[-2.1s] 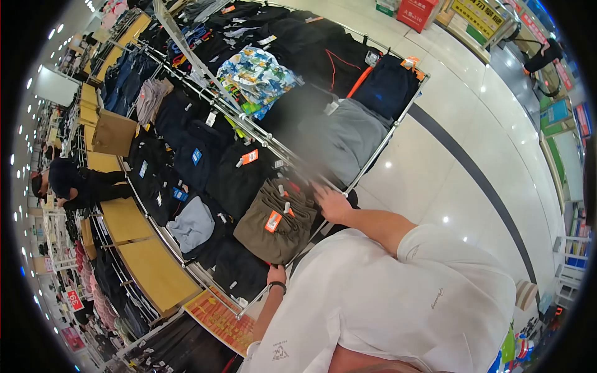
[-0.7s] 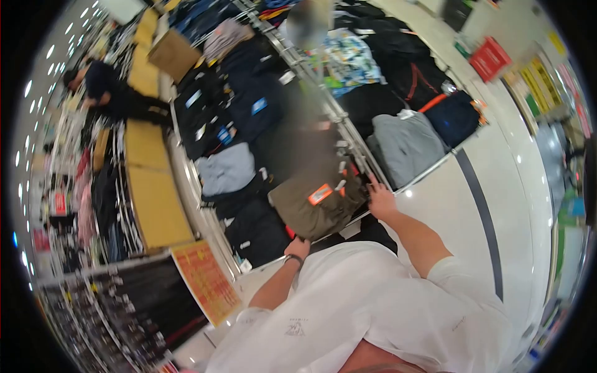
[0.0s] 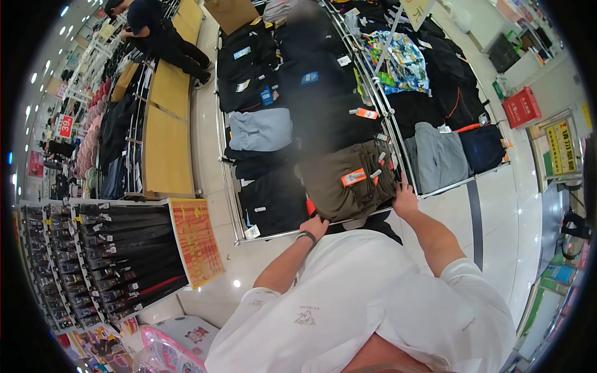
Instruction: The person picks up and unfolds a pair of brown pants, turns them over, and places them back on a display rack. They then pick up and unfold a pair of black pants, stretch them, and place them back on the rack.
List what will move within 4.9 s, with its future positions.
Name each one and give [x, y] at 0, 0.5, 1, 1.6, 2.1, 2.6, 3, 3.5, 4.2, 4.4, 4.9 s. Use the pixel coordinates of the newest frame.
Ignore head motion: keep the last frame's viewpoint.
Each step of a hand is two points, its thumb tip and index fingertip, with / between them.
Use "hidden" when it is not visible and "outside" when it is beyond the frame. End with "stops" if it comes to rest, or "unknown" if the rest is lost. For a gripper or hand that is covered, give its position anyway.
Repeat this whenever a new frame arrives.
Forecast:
left hand: [327, 220]/[319, 221] [325, 220]/[318, 221] [324, 220]/[317, 221] [322, 220]/[316, 222] [322, 219]/[316, 219] [325, 219]/[318, 217] [317, 217]/[309, 216] [337, 226]/[328, 218] [459, 198]/[462, 191] [470, 193]/[472, 188] [483, 183]/[484, 173]
right hand: [397, 201]/[398, 184] [399, 199]/[399, 183] [406, 202]/[404, 187] [413, 207]/[409, 191] [409, 206]/[407, 192] [407, 209]/[406, 194] [411, 214]/[408, 202] [438, 240]/[436, 234] [448, 263]/[444, 263] [459, 259]/[457, 259] [489, 242]/[487, 242]

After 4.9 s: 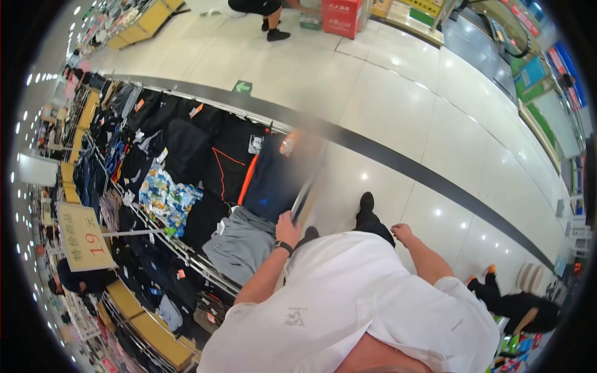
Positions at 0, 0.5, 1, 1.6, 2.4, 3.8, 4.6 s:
folded black shorts with an orange tag: [188, 145] [188, 145] [188, 145] [188, 145] [188, 145] [178, 139] [183, 138]
left hand: [298, 224]/[291, 212] [306, 201]/[293, 201] [302, 194]/[297, 202] [303, 200]/[302, 206] [243, 141]/[246, 142] [198, 148]/[200, 148] [191, 159]/[198, 166]
right hand: [391, 227]/[390, 227] [422, 178]/[422, 180] [422, 144]/[421, 146] [361, 79]/[361, 82] [276, 53]/[278, 55] [158, 130]/[159, 128] [163, 132]/[167, 132]

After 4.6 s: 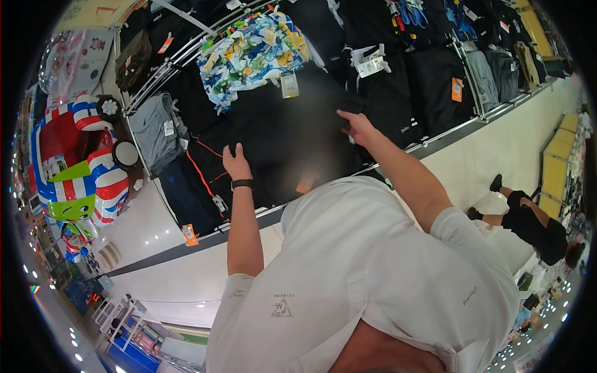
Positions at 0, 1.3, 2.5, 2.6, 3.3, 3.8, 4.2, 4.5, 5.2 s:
folded black shorts with an orange tag: [289, 140] [306, 135] [306, 135] [306, 135] [306, 135] [306, 135] hidden hidden hidden
left hand: [239, 143]/[230, 143] [286, 134]/[271, 118] [282, 135]/[268, 122] [283, 135]/[268, 122] [347, 148]/[341, 138] [461, 137]/[462, 133] [489, 125]/[491, 122] [492, 114]/[491, 110] [500, 108]/[498, 106]
right hand: [339, 111]/[340, 113] [324, 134]/[327, 114] [359, 160]/[361, 146] [360, 162]/[363, 146] [421, 173]/[412, 165] [460, 183]/[456, 182] [474, 176]/[470, 176] [503, 150]/[500, 150] [517, 58]/[514, 50]

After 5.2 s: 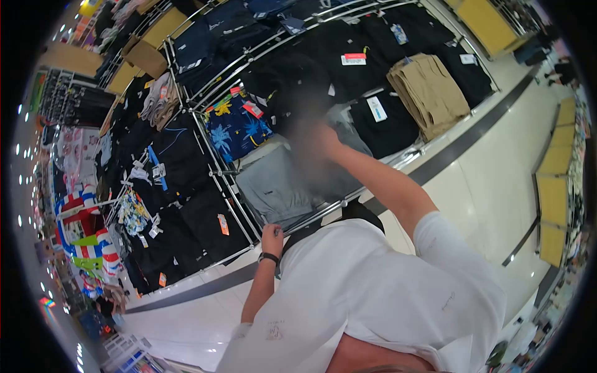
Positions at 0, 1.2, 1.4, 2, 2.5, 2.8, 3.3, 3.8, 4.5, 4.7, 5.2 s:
black pants with a small gray patch: [294, 93] [279, 196] [275, 198] [271, 197] [259, 202] [257, 194] [247, 174] [238, 149] [283, 153] [289, 159] [269, 156]
left hand: [280, 231]/[279, 228] [270, 211]/[275, 204] [263, 224]/[270, 213] [239, 227]/[248, 213] [215, 228]/[216, 218] [231, 231]/[210, 228] [200, 216]/[201, 188] [205, 202]/[211, 168] [261, 209]/[263, 209] [277, 212]/[251, 204] [248, 215]/[238, 200]
right hand: [305, 137]/[303, 124] [335, 250]/[319, 248] [319, 255]/[306, 254] [292, 247]/[273, 245] [303, 215]/[289, 209] [326, 171]/[312, 166] [341, 177]/[334, 175] [307, 213]/[294, 174] [314, 134]/[318, 135] [300, 147]/[305, 144] [285, 121]/[286, 117]

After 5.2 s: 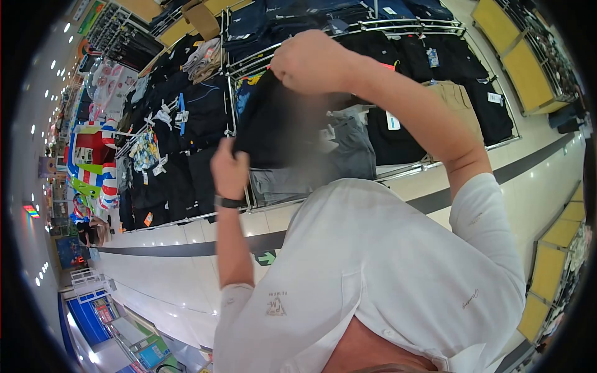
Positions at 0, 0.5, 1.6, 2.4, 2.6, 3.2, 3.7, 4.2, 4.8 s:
black pants with a small gray patch: [278, 121] [251, 103] [340, 161] [307, 85] [290, 91] [258, 60] [326, 111] [336, 164] [342, 143]
left hand: [239, 152]/[236, 137] [172, 105]/[164, 91] [255, 74]/[308, 88] [266, 53]/[287, 54] [260, 45]/[279, 43] [173, 36]/[183, 11] [230, 113]/[221, 108] [286, 187]/[287, 182] [318, 170]/[329, 152]
right hand: [287, 73]/[289, 71] [289, 13]/[289, 7] [293, 120]/[292, 116] [340, 143]/[332, 158] [349, 121]/[320, 148] [360, 80]/[351, 87] [399, 116]/[397, 127] [378, 165]/[379, 171] [355, 121]/[351, 126]

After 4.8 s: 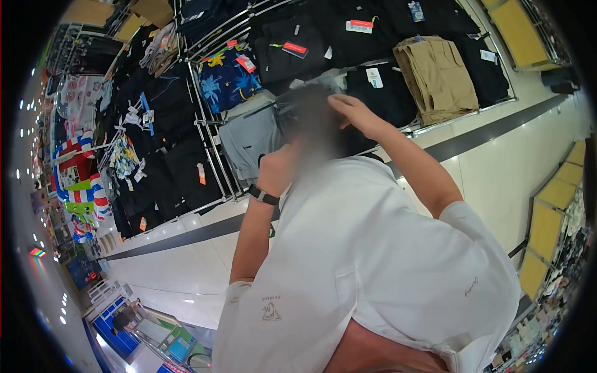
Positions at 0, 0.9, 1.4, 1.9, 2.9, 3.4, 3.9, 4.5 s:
black pants with a small gray patch: [317, 126] [329, 117] [338, 119] [352, 115] [468, 74] [469, 72] [471, 70] [480, 68]
left hand: [295, 159]/[304, 138] [299, 109]/[293, 89] [278, 130]/[257, 89] [257, 120]/[262, 105] [425, 87]/[411, 90] [441, 88]/[434, 80] [425, 59]/[414, 64] [450, 72]/[452, 66]
right hand: [329, 100]/[326, 102] [361, 119]/[359, 123] [372, 109]/[349, 120] [420, 79]/[416, 84] [490, 91]/[488, 92] [492, 85]/[491, 88] [495, 90]/[495, 92] [494, 90]/[492, 91]

